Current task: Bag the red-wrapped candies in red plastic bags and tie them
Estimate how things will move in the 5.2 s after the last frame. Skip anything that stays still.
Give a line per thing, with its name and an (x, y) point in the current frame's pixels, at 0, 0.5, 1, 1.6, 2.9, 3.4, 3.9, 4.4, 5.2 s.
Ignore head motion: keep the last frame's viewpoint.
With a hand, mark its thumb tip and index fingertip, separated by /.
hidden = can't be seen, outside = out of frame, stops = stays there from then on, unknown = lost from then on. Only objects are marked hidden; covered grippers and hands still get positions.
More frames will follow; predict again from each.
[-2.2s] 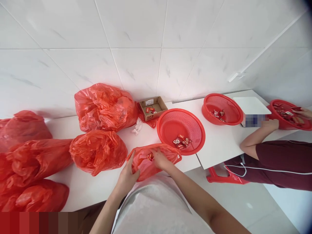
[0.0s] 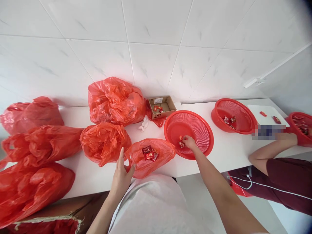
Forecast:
small red plastic bag: (150, 157) (149, 155) (149, 160) (146, 182) (146, 179) (151, 152) (151, 170) (142, 160) (142, 179)
left hand: (134, 163)/(123, 148) (132, 162)/(132, 163) (126, 173)/(127, 172) (153, 175)/(152, 166) (135, 157)/(145, 149) (135, 170)/(145, 171) (150, 159)/(151, 165) (144, 157)/(146, 154) (134, 162)/(138, 159)

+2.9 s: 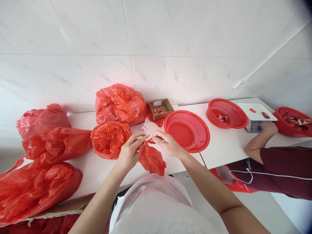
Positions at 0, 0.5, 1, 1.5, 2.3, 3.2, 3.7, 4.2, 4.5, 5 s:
small red plastic bag: (152, 159) (154, 142) (156, 153) (147, 146) (148, 161) (123, 176) hidden hidden hidden hidden
left hand: (142, 143)/(149, 137) (142, 153)/(150, 156) (154, 144)/(155, 151) (149, 142)/(150, 141) (140, 149)/(143, 146) (109, 176)/(112, 177) unknown
right hand: (153, 138)/(153, 143) (160, 122)/(162, 127) (144, 131)/(145, 131) (152, 139)/(153, 137) (148, 150)/(145, 145) (141, 167)/(140, 168) (144, 167)/(145, 170) (152, 168)/(152, 171) (179, 149)/(178, 150) unknown

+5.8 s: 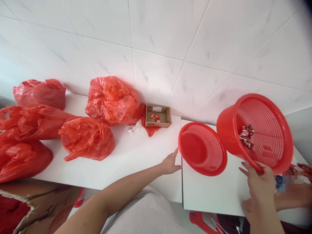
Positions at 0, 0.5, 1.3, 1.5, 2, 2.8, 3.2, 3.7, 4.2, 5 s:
small red plastic bag: hidden hidden (68, 133) (67, 129) (93, 125) (118, 179) (121, 174) (109, 189) (115, 191) (127, 186)
red plastic mesh basket: (256, 133) (172, 159) (169, 153) stops
left hand: (181, 169)/(176, 148) (99, 159)/(105, 156) (56, 151)/(64, 153) (57, 153)/(71, 154) (96, 160)/(96, 146) (119, 167)/(126, 160) (98, 166)/(101, 157) (98, 178)/(103, 175) (92, 174)/(93, 170) (105, 173)/(109, 173)
right hand: (243, 162)/(251, 162) (177, 201)/(181, 195) (126, 178)/(131, 171) (103, 166)/(106, 160) (106, 134)/(108, 132) (113, 190)/(117, 177) (149, 177)/(156, 165) (127, 188)/(125, 181) (130, 202)/(127, 193) (160, 156)/(162, 148)

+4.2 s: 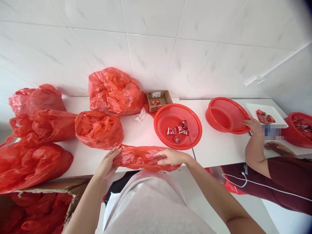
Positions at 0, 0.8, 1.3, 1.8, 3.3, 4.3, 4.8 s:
small red plastic bag: (145, 158) (151, 156) (149, 154) (144, 150) (142, 146) (139, 145) (137, 149)
handful of red-wrapped candies: (173, 133) (170, 130) (151, 149) hidden hidden hidden hidden
handful of red-wrapped candies: (183, 129) (183, 129) (183, 129) (183, 129) (145, 145) hidden hidden
handful of red-wrapped candies: hidden (183, 123) (183, 123) (183, 123) (183, 123) (142, 141) hidden
left hand: (122, 150)/(121, 148) (131, 150)/(133, 151) (131, 144)/(134, 145) (128, 143)/(128, 137) (124, 135)/(127, 134) (127, 142)/(121, 132) (114, 148)/(112, 149)
right hand: (160, 161)/(154, 158) (170, 133)/(170, 126) (149, 149)/(146, 145) unknown

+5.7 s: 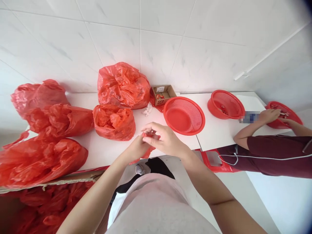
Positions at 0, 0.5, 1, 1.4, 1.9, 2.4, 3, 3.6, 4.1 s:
small red plastic bag: (145, 153) (143, 148) (154, 144) (143, 135) (156, 149) (155, 143) (154, 138) (151, 146) (148, 141)
left hand: (157, 140)/(157, 142) (152, 136)/(152, 144) (144, 134)/(149, 129) (139, 153)/(143, 153) (153, 138)/(155, 136) (153, 131)/(150, 136) (150, 134)/(145, 134) (146, 130)/(146, 127) (146, 131)/(148, 130)
right hand: (149, 138)/(143, 132) (155, 138)/(153, 136) (150, 132)/(147, 135) (158, 121)/(160, 124) (146, 127)/(149, 130) (156, 122)/(155, 118) (155, 131)/(152, 121) (151, 128)/(149, 129) (152, 131)/(151, 133)

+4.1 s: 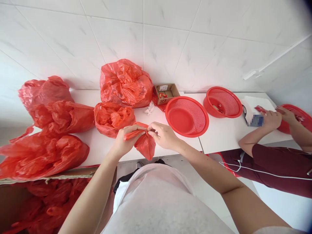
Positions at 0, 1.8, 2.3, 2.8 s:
small red plastic bag: (145, 144) (129, 163) hidden hidden
left hand: (143, 133)/(146, 132) (124, 144)/(128, 143) unknown
right hand: (149, 133)/(149, 135) (135, 158)/(134, 150) (143, 158)/(142, 159) (158, 164)/(157, 165)

